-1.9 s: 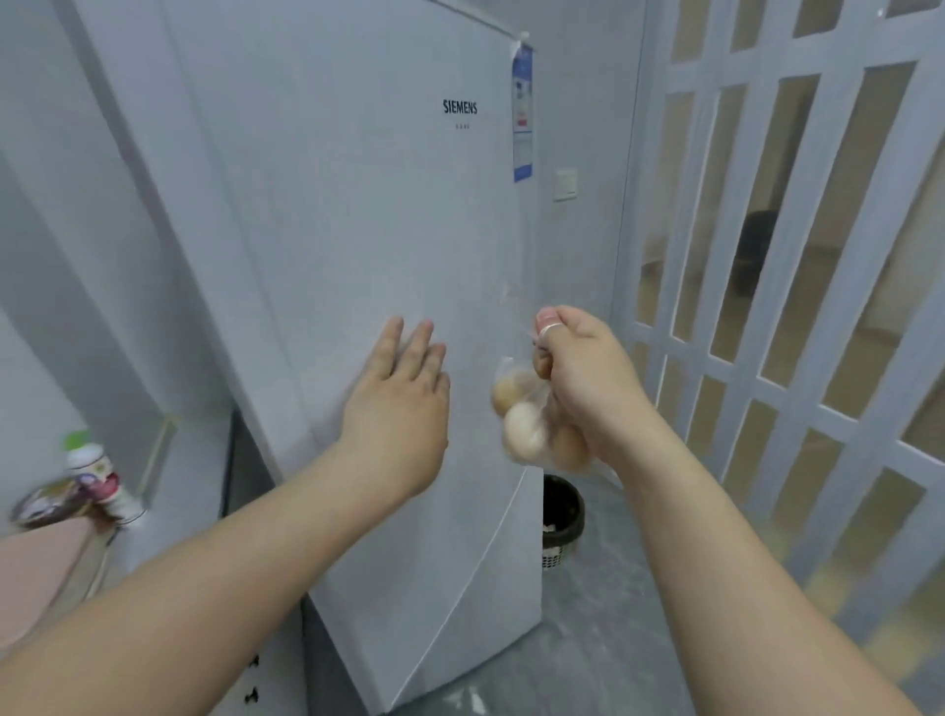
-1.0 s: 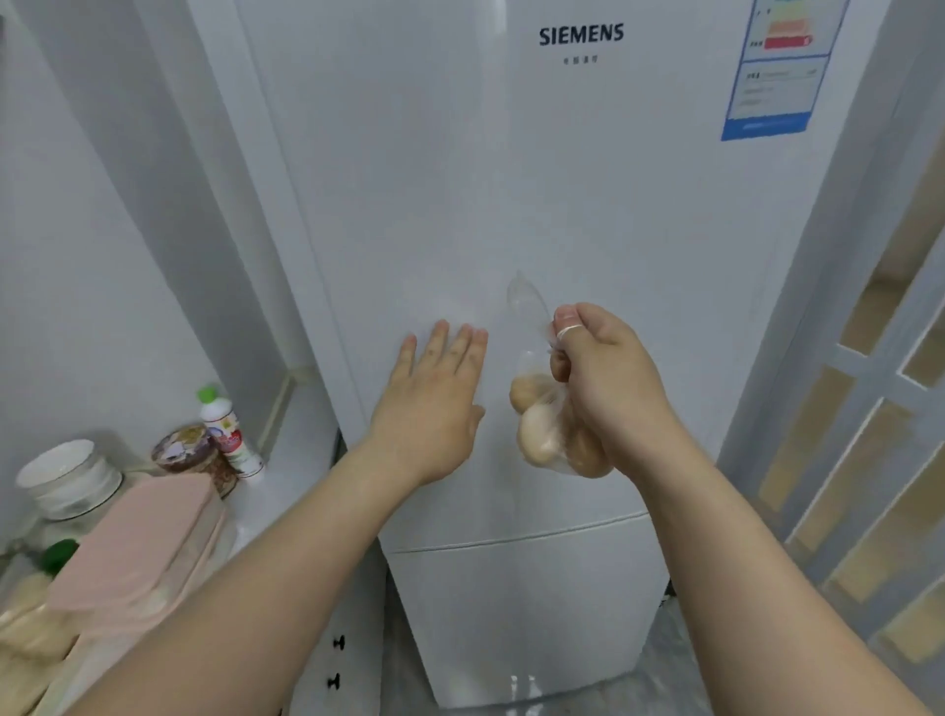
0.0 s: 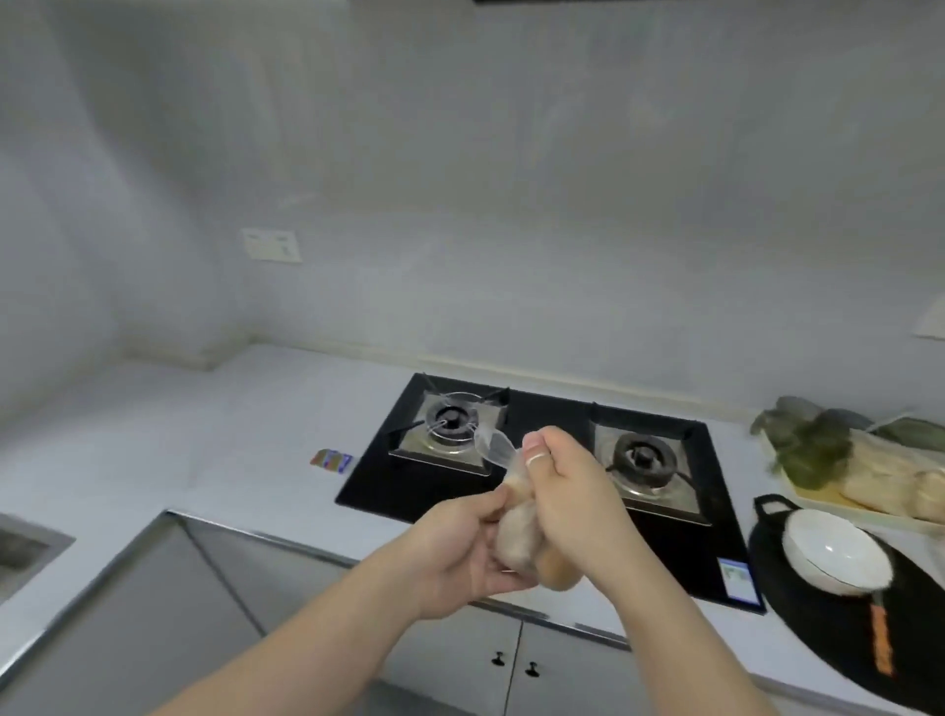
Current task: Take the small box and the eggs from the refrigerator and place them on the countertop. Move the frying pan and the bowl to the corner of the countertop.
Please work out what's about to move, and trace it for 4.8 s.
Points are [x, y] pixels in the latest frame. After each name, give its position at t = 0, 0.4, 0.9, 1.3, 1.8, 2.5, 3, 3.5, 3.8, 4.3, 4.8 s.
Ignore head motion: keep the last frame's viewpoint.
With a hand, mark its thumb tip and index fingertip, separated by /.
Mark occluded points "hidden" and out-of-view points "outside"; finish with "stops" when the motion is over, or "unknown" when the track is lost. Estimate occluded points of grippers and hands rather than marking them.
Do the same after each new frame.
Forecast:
clear plastic bag of eggs: [526, 534] [288, 461] [295, 415] [308, 397] [323, 401] [314, 386] hidden hidden hidden hidden hidden
round black frying pan: [853, 605] [853, 605] [853, 605] [853, 605] [853, 605] [853, 605] [853, 605] [853, 605] [853, 605] [855, 597] [830, 610]
left hand: [508, 490]/[540, 510] [307, 450]/[338, 457] [294, 416]/[307, 422] [307, 405]/[302, 399] [321, 411]/[330, 418] [312, 372]/[327, 363] [397, 325]/[414, 311] [552, 417]/[569, 411] [710, 493]/[721, 491] [828, 502]/[803, 514] [838, 508]/[778, 501]
right hand: [532, 433]/[525, 467] [307, 401]/[298, 422] [311, 378]/[307, 389] [337, 379]/[328, 385] [352, 389]/[340, 390] [360, 364]/[365, 367] [435, 333]/[433, 330] [611, 428]/[609, 416] [815, 573]/[805, 561] [944, 677]/outside [937, 674]/outside

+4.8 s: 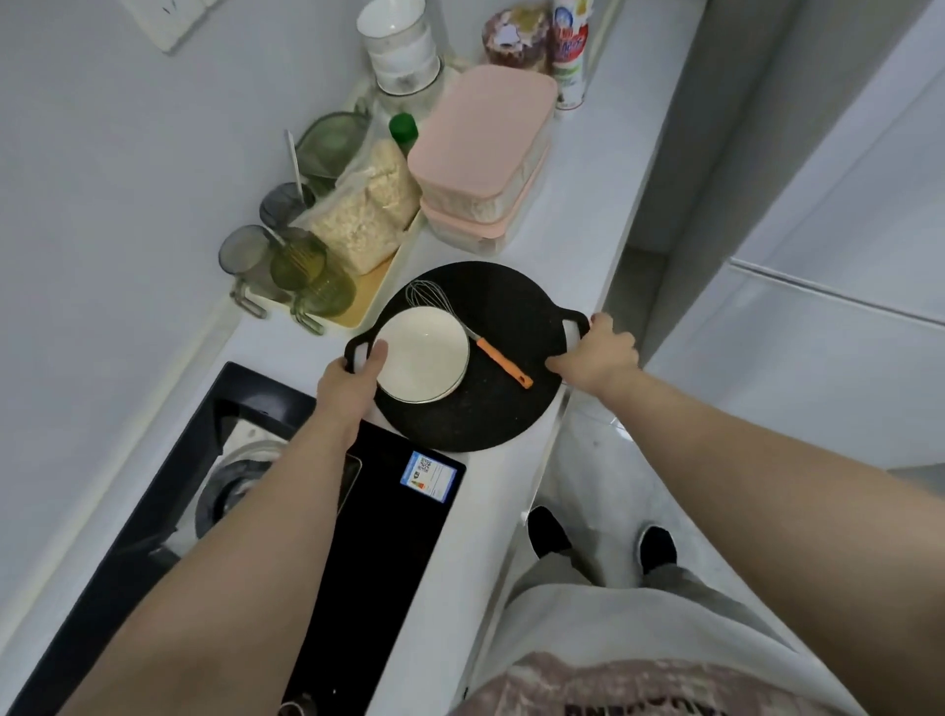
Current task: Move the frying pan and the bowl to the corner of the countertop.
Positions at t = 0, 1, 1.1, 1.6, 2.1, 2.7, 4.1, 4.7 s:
round black frying pan: [468, 356] [475, 364] [477, 365] [469, 357] [442, 378] [401, 557] outside outside
white bowl: [421, 354] [427, 360] [428, 360] [420, 354] [393, 397] [365, 707] hidden hidden
whisk with orange handle: [472, 335] [483, 331] [484, 332] [477, 320] [452, 340] [391, 558] outside outside
left hand: [382, 332]/[354, 361] [389, 316]/[362, 351] [393, 314]/[366, 352] [376, 308]/[353, 351] [343, 362]/[328, 410] outside unknown
right hand: [549, 361]/[595, 325] [520, 361]/[565, 300] [521, 361]/[564, 298] [519, 343]/[561, 285] [514, 360]/[541, 283] [488, 555]/[455, 423] outside outside

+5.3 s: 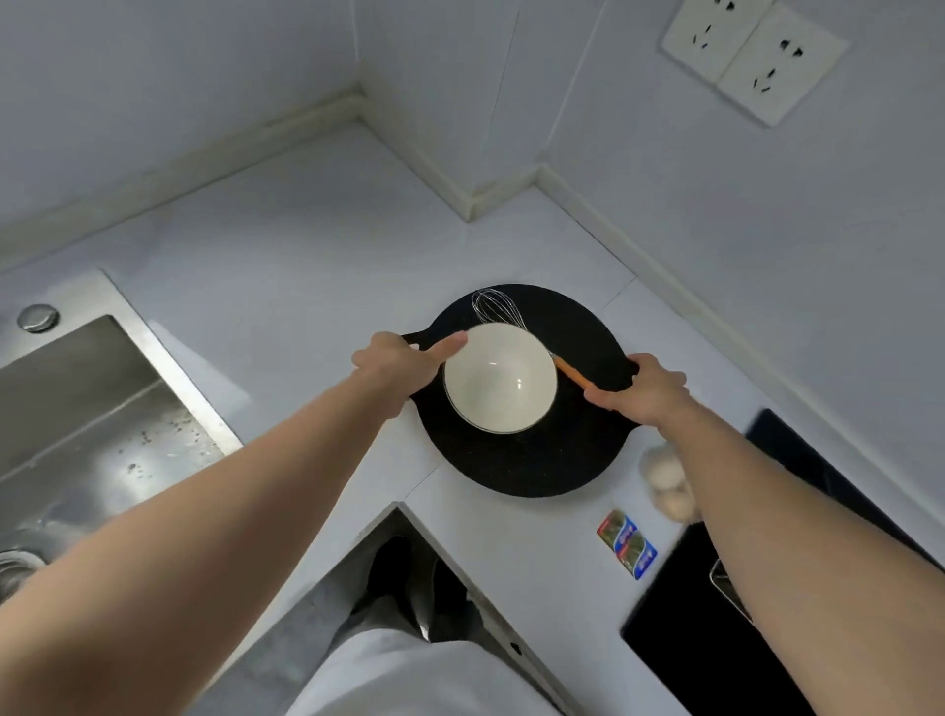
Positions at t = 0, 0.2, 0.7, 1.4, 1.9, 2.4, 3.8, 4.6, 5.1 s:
round black frying pan: [524, 390] [553, 377] [593, 368] [592, 368] [549, 386] [541, 406] stops
white bowl: [501, 378] [533, 368] [584, 365] [576, 360] [527, 381] [521, 403] [322, 313] [286, 325] [260, 339]
whisk with orange handle: [549, 353] [575, 344] [612, 340] [611, 341] [568, 355] [559, 369] [535, 388] [430, 303] [314, 323]
left hand: [472, 326]/[416, 362] [504, 321]/[453, 356] [550, 310]/[500, 352] [534, 304]/[490, 332] [475, 329]/[436, 357] [458, 363]/[421, 388] [376, 352]/[316, 264] [335, 364]/[266, 267] [289, 383]/[175, 293]
right hand: [581, 391]/[627, 363] [609, 374]/[650, 349] [645, 370]/[676, 350] [639, 376]/[676, 360] [605, 395]/[641, 368] [601, 413]/[631, 376] [550, 436]/[560, 431] [444, 356]/[448, 352] [345, 370]/[349, 370]

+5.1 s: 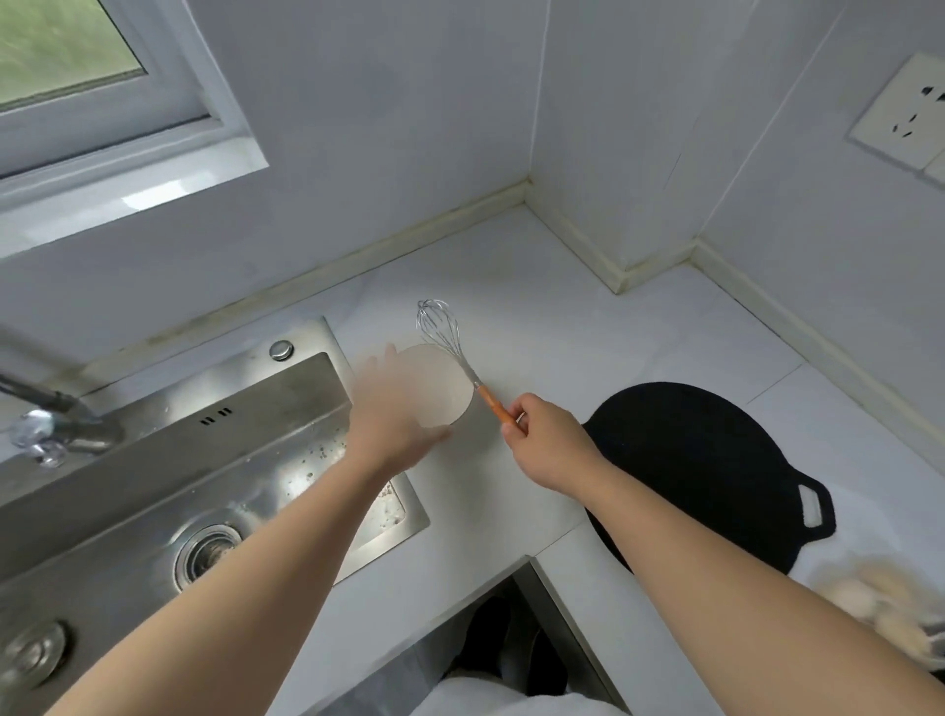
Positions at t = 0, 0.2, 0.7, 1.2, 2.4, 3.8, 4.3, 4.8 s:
clear plastic bag of eggs: [877, 605] [877, 605] [877, 605] [877, 605] [882, 615] [897, 582] [908, 588] [927, 586]
whisk with orange handle: [472, 376] [461, 391] [450, 415] [433, 411] stops
small blue and gold box: [772, 656] [772, 656] [772, 656] [772, 656] [772, 656] [830, 678] [839, 652] [839, 652]
small blue and gold box: [805, 693] [805, 693] [805, 693] [805, 693] [805, 693] [907, 702] [870, 628] [870, 628]
left hand: [454, 427]/[384, 344] [442, 428]/[374, 345] [444, 433]/[376, 381] [507, 403]/[494, 318] [746, 633]/[786, 613] [807, 686]/[831, 652] [793, 670]/[834, 587] [680, 533]/[650, 465]
right hand: [504, 422]/[507, 423] [502, 428]/[505, 432] [488, 445]/[492, 430] [596, 408]/[610, 398] [944, 622]/[925, 663] [939, 580]/[913, 600] outside [792, 551]/[797, 535]

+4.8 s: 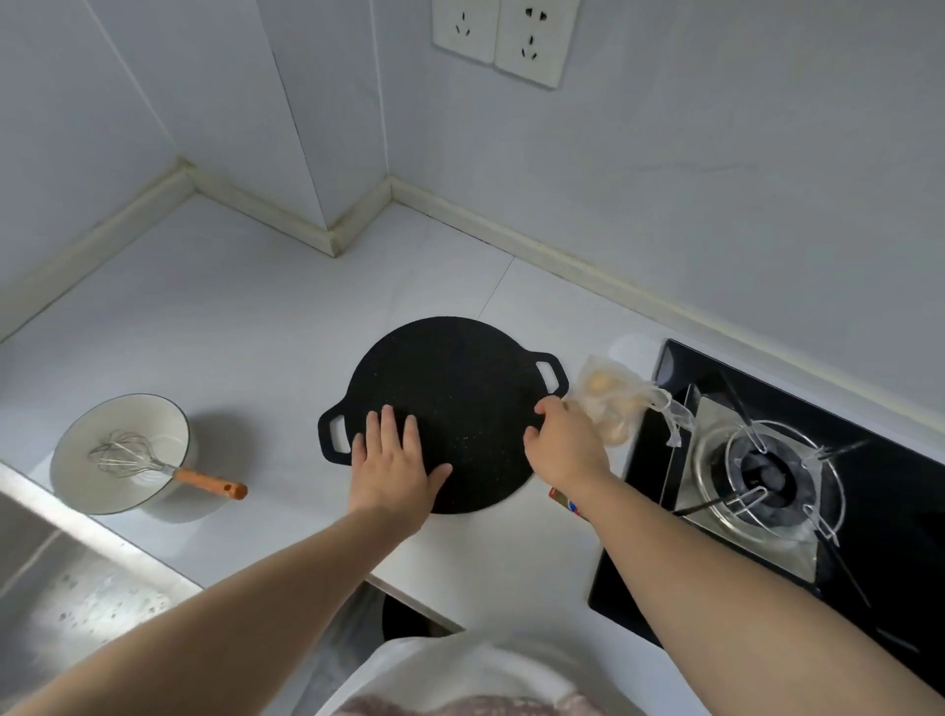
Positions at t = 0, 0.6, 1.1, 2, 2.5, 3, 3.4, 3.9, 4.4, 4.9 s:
clear plastic bag of eggs: [610, 402] [610, 402] [610, 402] [610, 402] [610, 402] [610, 402] [605, 402] [604, 408] [612, 433] [607, 464]
round black frying pan: [444, 413] [418, 417] [392, 426] [373, 415] stops
small blue and gold box: [561, 497] [561, 497] [561, 497] [548, 489] [499, 465] [493, 458] [505, 462] [518, 484] [536, 458] [559, 443]
left hand: [449, 456]/[409, 409] [365, 448]/[323, 414] [358, 433]/[308, 406] [444, 484]/[485, 440] [436, 484]/[463, 431] [481, 476]/[478, 418] [497, 474]/[510, 431] [519, 489]/[529, 460] [510, 456]/[527, 445] [566, 475]/[547, 454]
right hand: [534, 422]/[538, 405] [476, 430]/[496, 401] [472, 442]/[487, 413] [542, 497]/[539, 458] [494, 480]/[500, 454] [547, 428]/[558, 403] [616, 402]/[649, 392] [623, 407]/[637, 441] [639, 447]/[640, 448] [637, 483]/[637, 474]

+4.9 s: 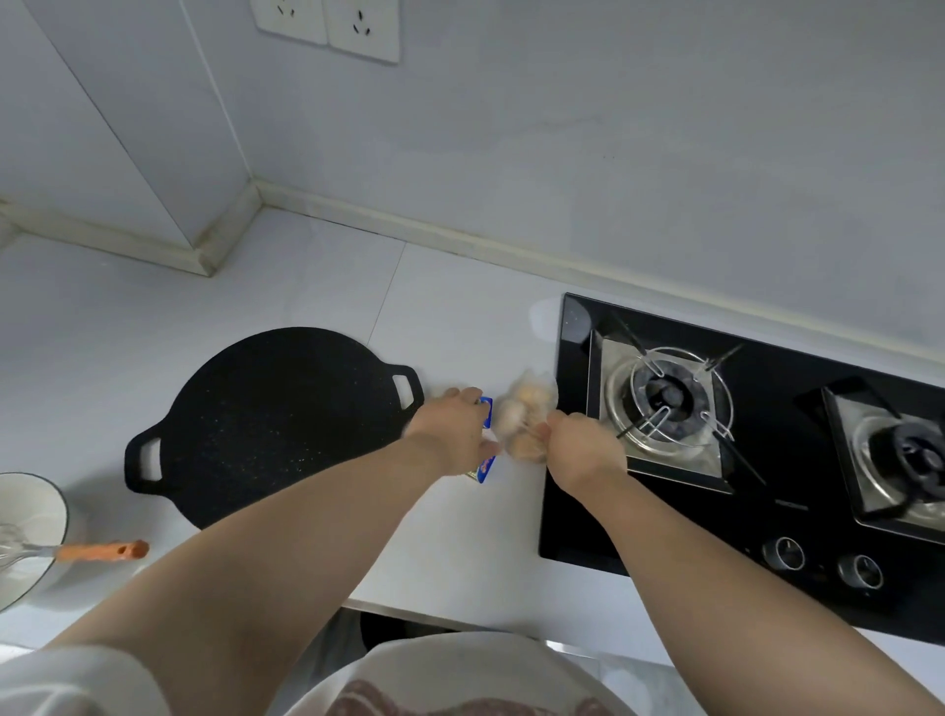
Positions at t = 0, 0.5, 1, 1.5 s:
clear plastic bag of eggs: [524, 419] [524, 426] [524, 439] [535, 434]
left hand: [493, 440]/[472, 425] [475, 438]/[470, 407] stops
right hand: [557, 430]/[557, 422] [559, 447]/[548, 431] [552, 457]/[544, 439] [544, 440]/[540, 415]

